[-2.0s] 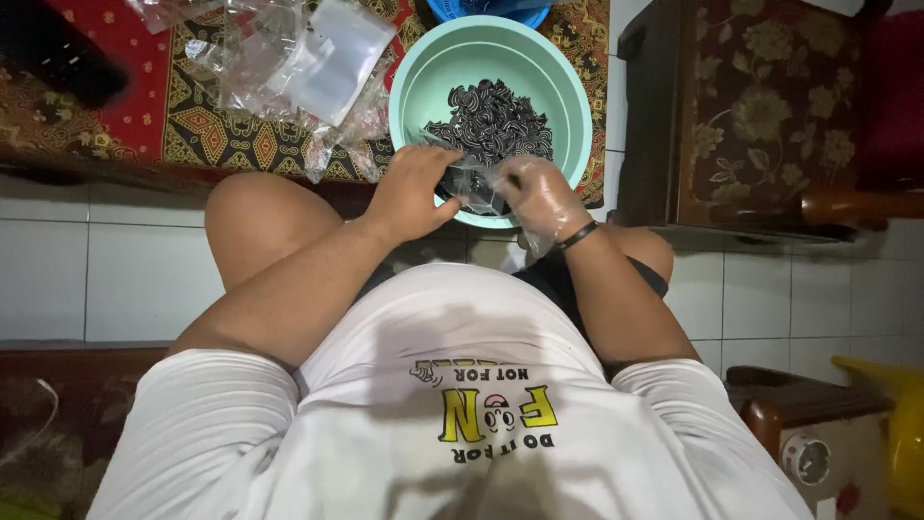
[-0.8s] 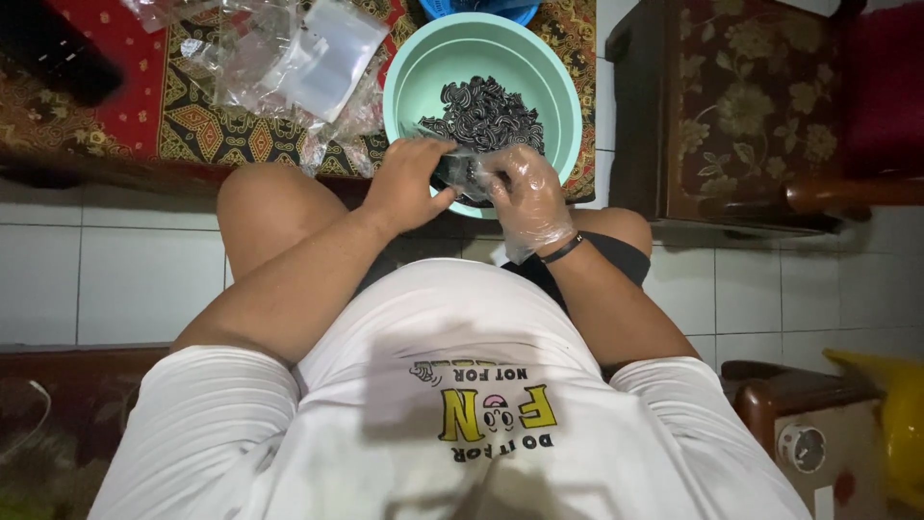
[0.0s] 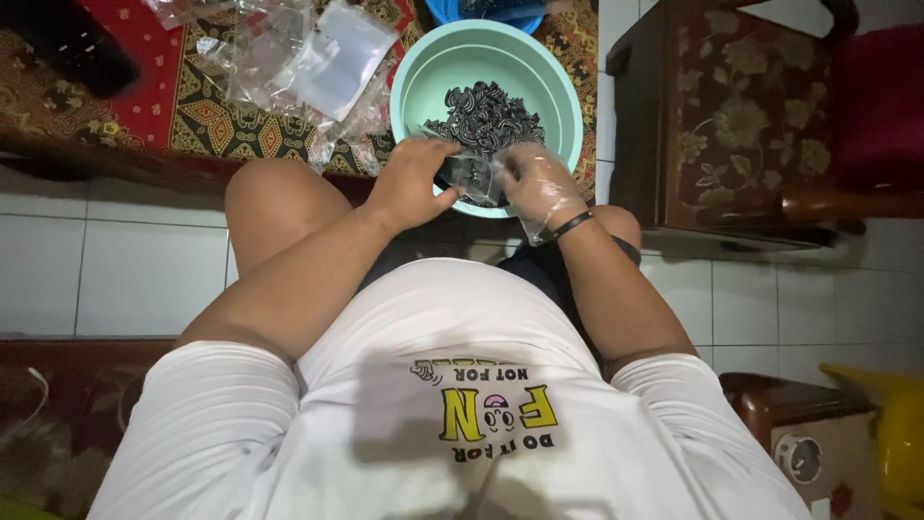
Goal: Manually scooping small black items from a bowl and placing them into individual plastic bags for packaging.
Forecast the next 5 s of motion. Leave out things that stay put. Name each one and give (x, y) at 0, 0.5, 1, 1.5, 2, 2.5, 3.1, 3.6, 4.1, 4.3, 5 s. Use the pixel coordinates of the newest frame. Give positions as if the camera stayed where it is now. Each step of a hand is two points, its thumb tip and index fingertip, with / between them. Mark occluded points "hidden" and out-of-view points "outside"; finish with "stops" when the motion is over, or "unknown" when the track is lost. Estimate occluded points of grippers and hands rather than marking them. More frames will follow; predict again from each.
clear plastic bag with black snacks: (465, 172) (467, 174) (470, 161) (455, 141) (455, 154) (460, 152) (469, 166) (463, 165) stops
left hand: (458, 189)/(459, 145) (467, 190)/(465, 149) (473, 182)/(472, 148) (459, 153)/(450, 118) (469, 158)/(453, 127) (467, 167)/(455, 136) (463, 180)/(459, 139) (463, 182)/(454, 144) (461, 183)/(452, 142) (463, 186)/(455, 145) (460, 182)/(447, 147)
right hand: (496, 169)/(501, 168) (479, 196)/(488, 197) (478, 173)/(479, 182) (490, 145)/(498, 115) (479, 174)/(473, 147) (496, 183)/(497, 177) (484, 185)/(485, 189) (502, 193)/(494, 171) (522, 154)/(522, 151) (509, 174)/(508, 185) (507, 195)/(502, 192)

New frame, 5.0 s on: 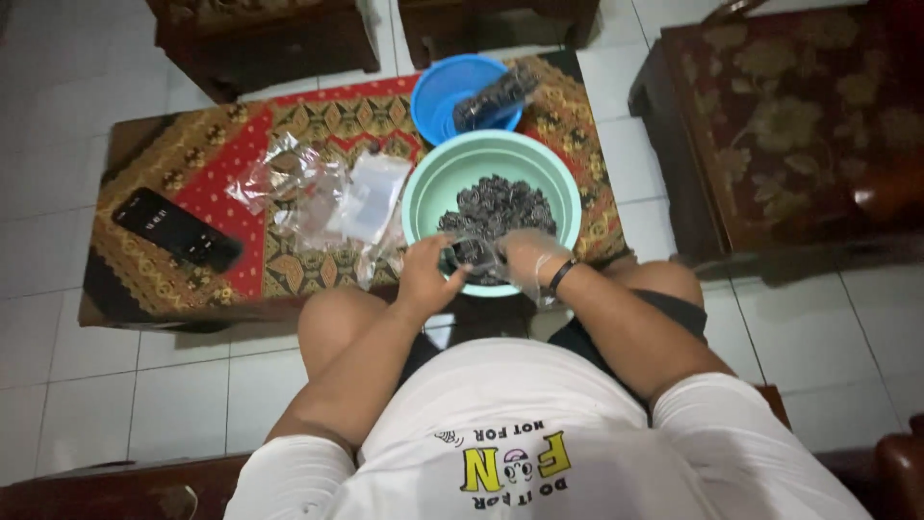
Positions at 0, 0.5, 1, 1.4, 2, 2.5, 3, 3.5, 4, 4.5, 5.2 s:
right hand: (506, 270)/(505, 268) (497, 244)/(497, 246) (471, 256)/(469, 255) (485, 230)/(484, 230) (510, 258)/(503, 267) (494, 220)/(487, 227) (477, 244)/(476, 246) (500, 274)/(506, 267) (494, 272)/(500, 265) (475, 243)/(466, 245) (480, 231)/(476, 232)

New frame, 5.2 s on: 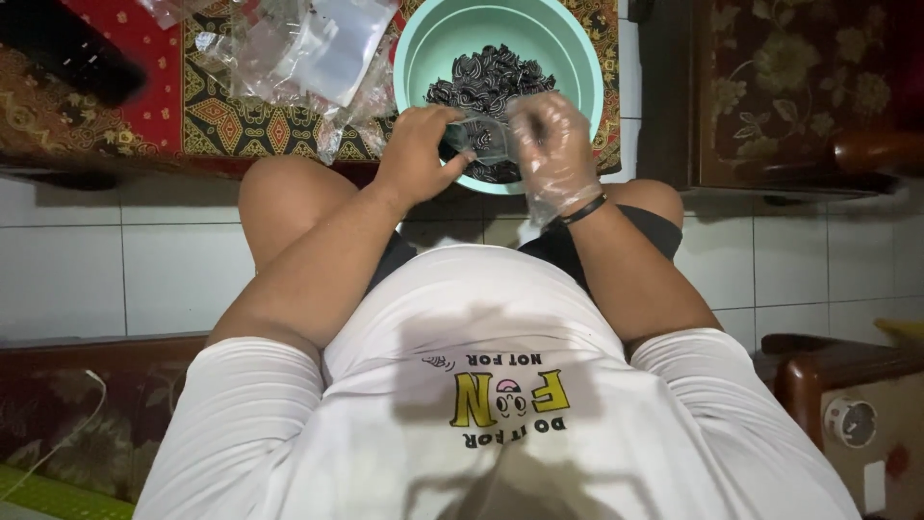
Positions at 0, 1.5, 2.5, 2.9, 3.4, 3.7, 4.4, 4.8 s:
clear plastic bag with black snacks: (475, 140) (475, 140) (466, 140) (478, 142) (485, 135) (480, 139) (492, 126) (479, 116)
right hand: (513, 112)/(508, 112) (521, 171)/(522, 175) (508, 156)/(493, 157) (524, 140)/(519, 143) (512, 169)/(519, 181) (515, 172)/(511, 166) (527, 97)/(523, 94) (510, 112)/(510, 107)

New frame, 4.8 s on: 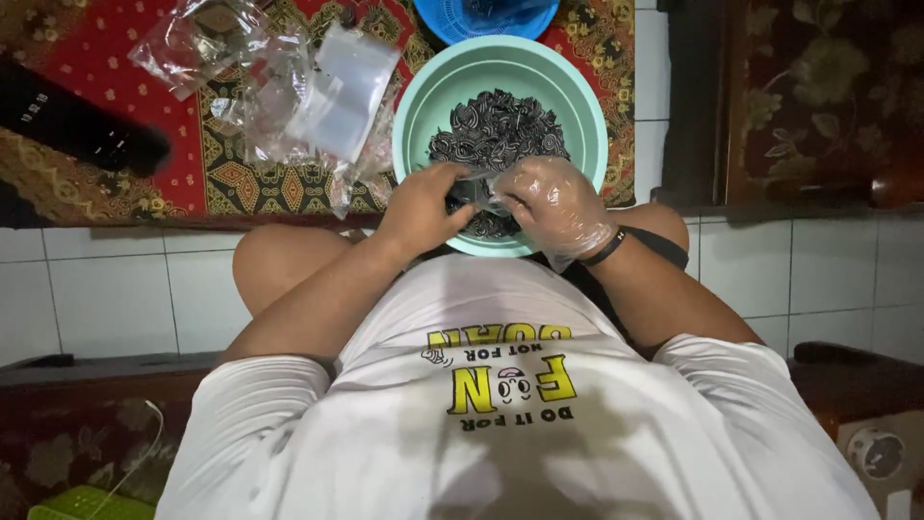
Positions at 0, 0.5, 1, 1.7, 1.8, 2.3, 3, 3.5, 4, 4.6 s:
right hand: (502, 197)/(503, 191) (508, 177)/(515, 160) (504, 217)/(511, 212) (529, 190)/(519, 192) (541, 165)/(526, 167) (489, 188)/(488, 180) (491, 214)/(497, 202) (507, 207)/(511, 203) (509, 205)/(504, 194) (518, 169)/(518, 156)

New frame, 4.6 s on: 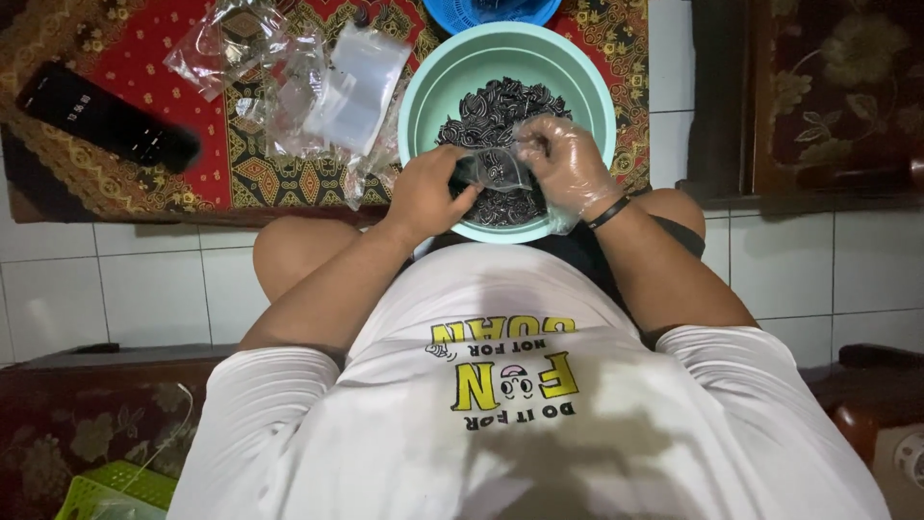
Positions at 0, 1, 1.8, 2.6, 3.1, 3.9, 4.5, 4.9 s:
right hand: (520, 152)/(520, 139) (498, 162)/(497, 173) (543, 116)/(539, 124) (509, 201)/(518, 192) (509, 201)/(513, 197) (507, 197)/(512, 196) stops

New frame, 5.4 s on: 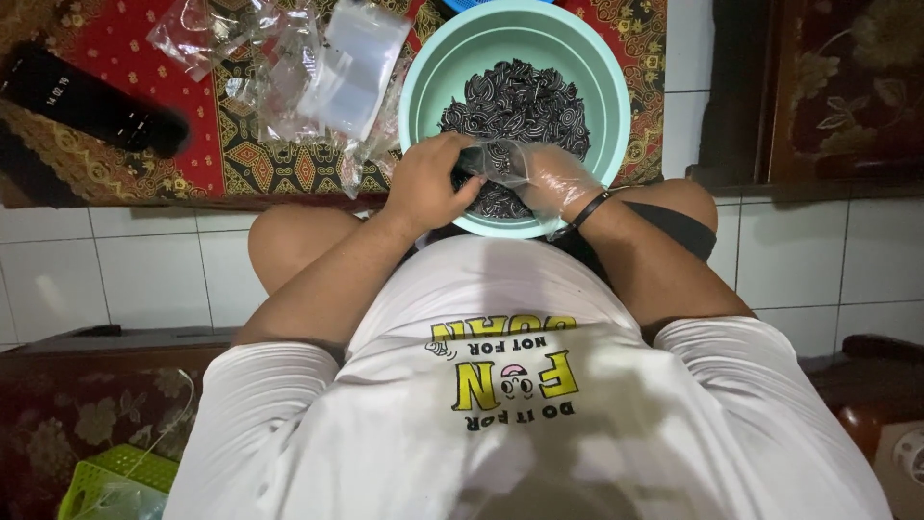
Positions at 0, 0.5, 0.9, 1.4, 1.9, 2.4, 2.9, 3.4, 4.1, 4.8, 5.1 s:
left hand: (482, 177)/(474, 140) (480, 178)/(475, 139) (480, 178)/(473, 140) (483, 175)/(476, 139) (480, 176)/(471, 137) (480, 174)/(469, 136) (479, 176)/(468, 138) (481, 177)/(468, 141) (482, 180)/(467, 144) (480, 187)/(471, 162) (477, 191)/(470, 166)
right hand: (510, 177)/(518, 181) (516, 182)/(518, 178) (517, 135)/(515, 136) (513, 156)/(510, 164) (519, 146)/(512, 145) (527, 190)/(527, 189) (525, 198)/(525, 196) (539, 169)/(528, 170) (524, 155)/(518, 153) (533, 161)/(522, 157) (526, 173)/(517, 171)

